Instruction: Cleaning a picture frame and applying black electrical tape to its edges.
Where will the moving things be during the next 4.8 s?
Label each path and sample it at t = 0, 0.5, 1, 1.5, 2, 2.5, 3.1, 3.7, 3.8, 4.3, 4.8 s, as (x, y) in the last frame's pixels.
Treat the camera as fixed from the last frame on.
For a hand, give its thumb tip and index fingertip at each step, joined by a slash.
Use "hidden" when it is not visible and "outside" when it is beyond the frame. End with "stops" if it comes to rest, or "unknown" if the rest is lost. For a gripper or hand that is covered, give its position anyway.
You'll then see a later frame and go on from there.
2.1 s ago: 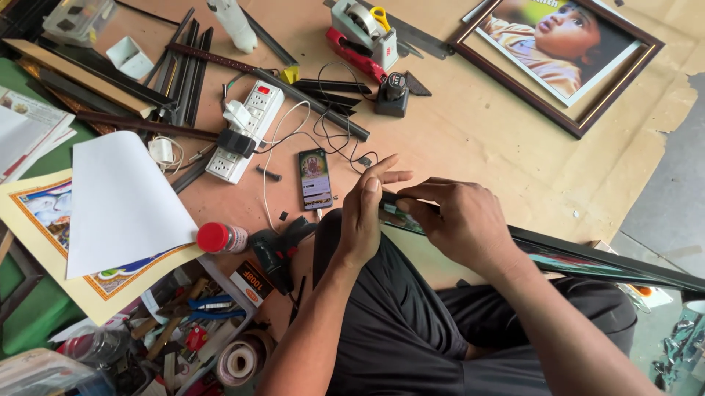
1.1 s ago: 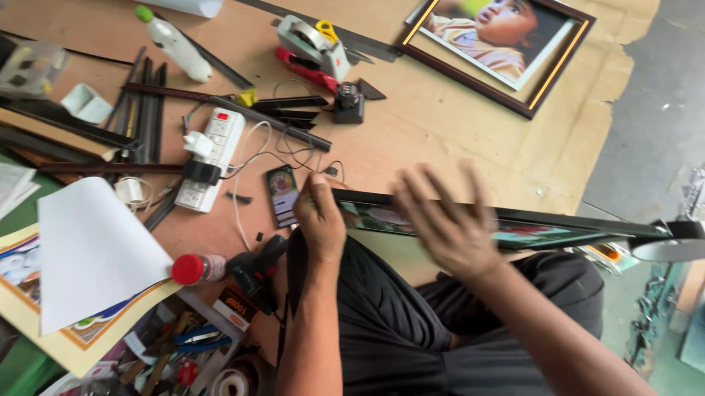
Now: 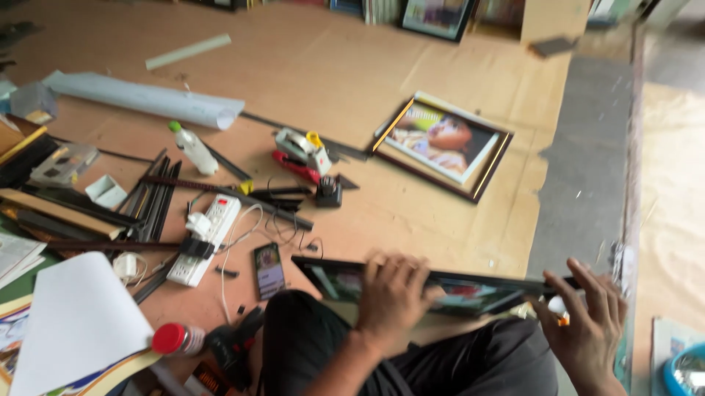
black picture frame with photo: (430, 288) (468, 275) (440, 288) (412, 280) (441, 293) (379, 281) (373, 279) (368, 280) (368, 279) (419, 286) (433, 279)
roll of black tape: (584, 288) (563, 223) (319, 233) (316, 247) (316, 243) (496, 285) (474, 285) (472, 284) (467, 282) (544, 291) (618, 301)
left hand: (431, 283)/(417, 263) (407, 261)/(386, 252) (312, 254)/(309, 241) (315, 248)/(302, 244) (311, 245)/(295, 237) (258, 270)/(299, 246) (274, 254)/(297, 246) (284, 250)/(304, 246) (277, 249)/(302, 244) (359, 273)/(335, 242) (356, 277)/(344, 248)
right hand: (533, 299)/(556, 273) (561, 250)/(553, 247) (341, 251)/(354, 246) (479, 304)/(508, 243) (312, 267)/(320, 200) (480, 299)/(469, 276) (474, 302)/(425, 275) (463, 304)/(418, 279) (457, 302)/(414, 276) (562, 299)/(547, 285) (583, 322)/(571, 306)

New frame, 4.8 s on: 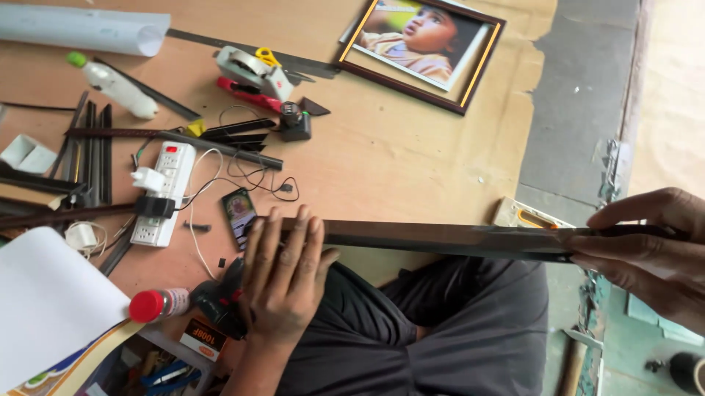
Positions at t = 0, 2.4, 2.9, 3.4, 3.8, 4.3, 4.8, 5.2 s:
black picture frame with photo: (430, 242) (437, 249) (410, 261) (404, 267) (418, 263) (407, 262) (397, 261) (410, 261)
roll of black tape: (633, 233) hidden hidden hidden hidden (573, 280) (548, 278) (564, 277)
left hand: (338, 250)/(319, 219) (326, 246)/(294, 203) (275, 234)/(277, 249) (269, 233)/(272, 249) (262, 226)/(271, 248) (264, 221)/(274, 245) (257, 219)/(278, 223) (253, 227)/(287, 207)

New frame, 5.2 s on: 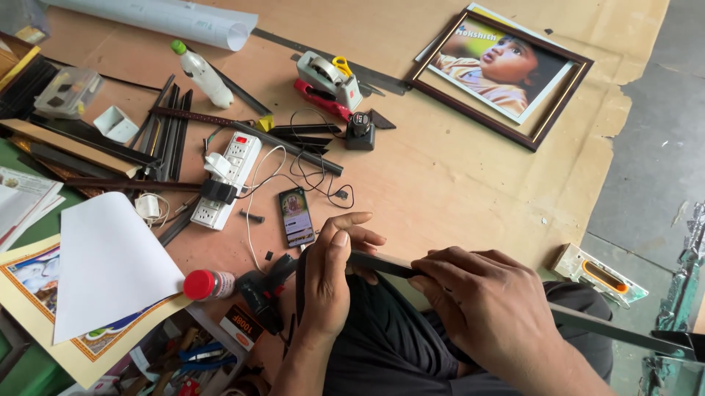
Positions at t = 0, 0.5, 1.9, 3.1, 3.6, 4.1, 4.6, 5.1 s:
black picture frame with photo: (496, 295) (511, 300) (494, 276) (461, 243) (528, 266) (481, 266) (477, 267) (478, 282)
roll of black tape: (683, 345) (685, 345) (704, 319) (687, 268) (383, 180) (322, 222) (322, 219) (309, 237)
left hand: (338, 231)/(369, 218) (330, 232)/(360, 208) (327, 212)/(353, 222) (625, 265)/(595, 234) (360, 197)/(362, 186) (324, 220)/(314, 201) (337, 222)/(321, 210) (331, 233)/(318, 214)
right hand: (421, 285)/(419, 267) (389, 279)/(387, 258) (379, 243)/(368, 213) (659, 272)/(667, 274) (411, 209)/(423, 193) (351, 248)/(376, 203) (670, 292)/(689, 248) (328, 259)/(306, 226)

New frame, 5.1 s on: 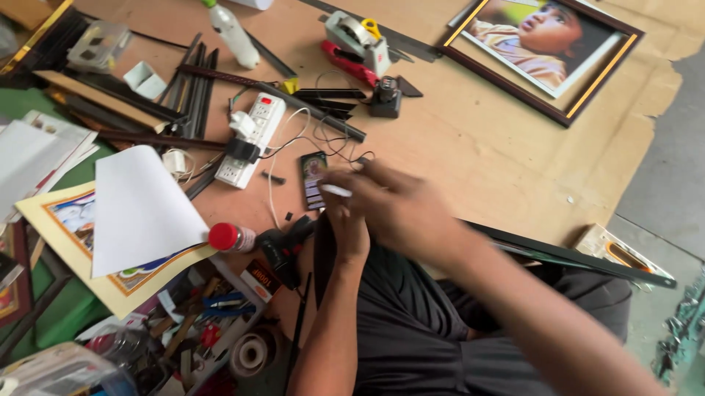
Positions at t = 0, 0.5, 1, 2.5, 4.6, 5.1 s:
black picture frame with photo: (507, 244) (453, 226) (452, 222) (505, 242) hidden (495, 218)
roll of black tape: (344, 187) (578, 252) hidden outside outside (697, 265)
left hand: (361, 190)/(347, 173) (328, 198)/(349, 190) (351, 196)/(351, 186) (409, 220)/(391, 193) unknown
right hand: (362, 209)/(341, 175) (553, 270)/(526, 242) (550, 265)/(494, 228) (684, 309)/(675, 291) (655, 288)/(662, 300) (652, 278)/(651, 262)

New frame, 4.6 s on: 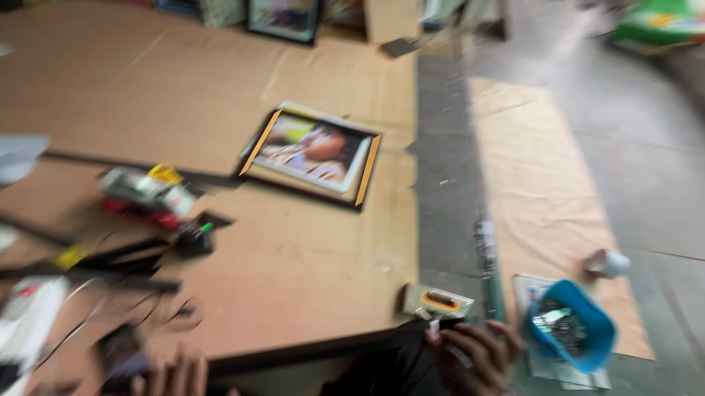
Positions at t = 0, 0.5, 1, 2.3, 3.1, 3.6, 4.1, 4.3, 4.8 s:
black picture frame with photo: hidden (296, 329) (286, 341) (283, 344) (276, 345) (269, 346) (269, 349) (282, 347) (273, 352)
roll of black tape: (468, 330) (446, 298) hidden (418, 318) (419, 323) (413, 325) (405, 325) (405, 327) (400, 334)
right hand: (430, 332)/(435, 343) (431, 320)/(422, 309) (408, 324)/(408, 308) (332, 333)/(336, 319) (274, 347)/(274, 334) (243, 352)/(243, 339) (203, 356)/(203, 342) (182, 362)/(184, 352) (144, 373)/(146, 363)

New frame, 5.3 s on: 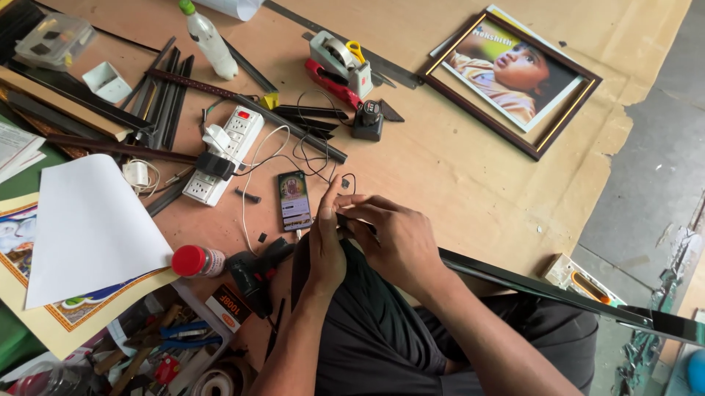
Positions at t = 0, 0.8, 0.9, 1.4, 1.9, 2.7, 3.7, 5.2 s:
black picture frame with photo: (479, 270) (482, 268) (481, 267) (477, 264) (485, 274) (529, 295) (506, 290) (456, 285)
roll of black tape: (674, 328) (672, 311) (674, 309) (684, 313) (671, 321) (404, 224) (382, 226) (563, 313)
left hand: (325, 208)/(337, 177) (324, 197)/(342, 210) (325, 196)/(344, 208) (325, 198)/(346, 209) (524, 287)/(506, 257) (384, 244)/(376, 238) (391, 235)/(364, 212) (383, 257)/(368, 237)
right hand: (352, 227)/(343, 211) (361, 231)/(358, 201) (390, 232)/(387, 206) (596, 300)/(631, 285) (631, 327)/(691, 306) (435, 251)/(451, 238) (639, 349)/(668, 327) (550, 331)/(494, 288)

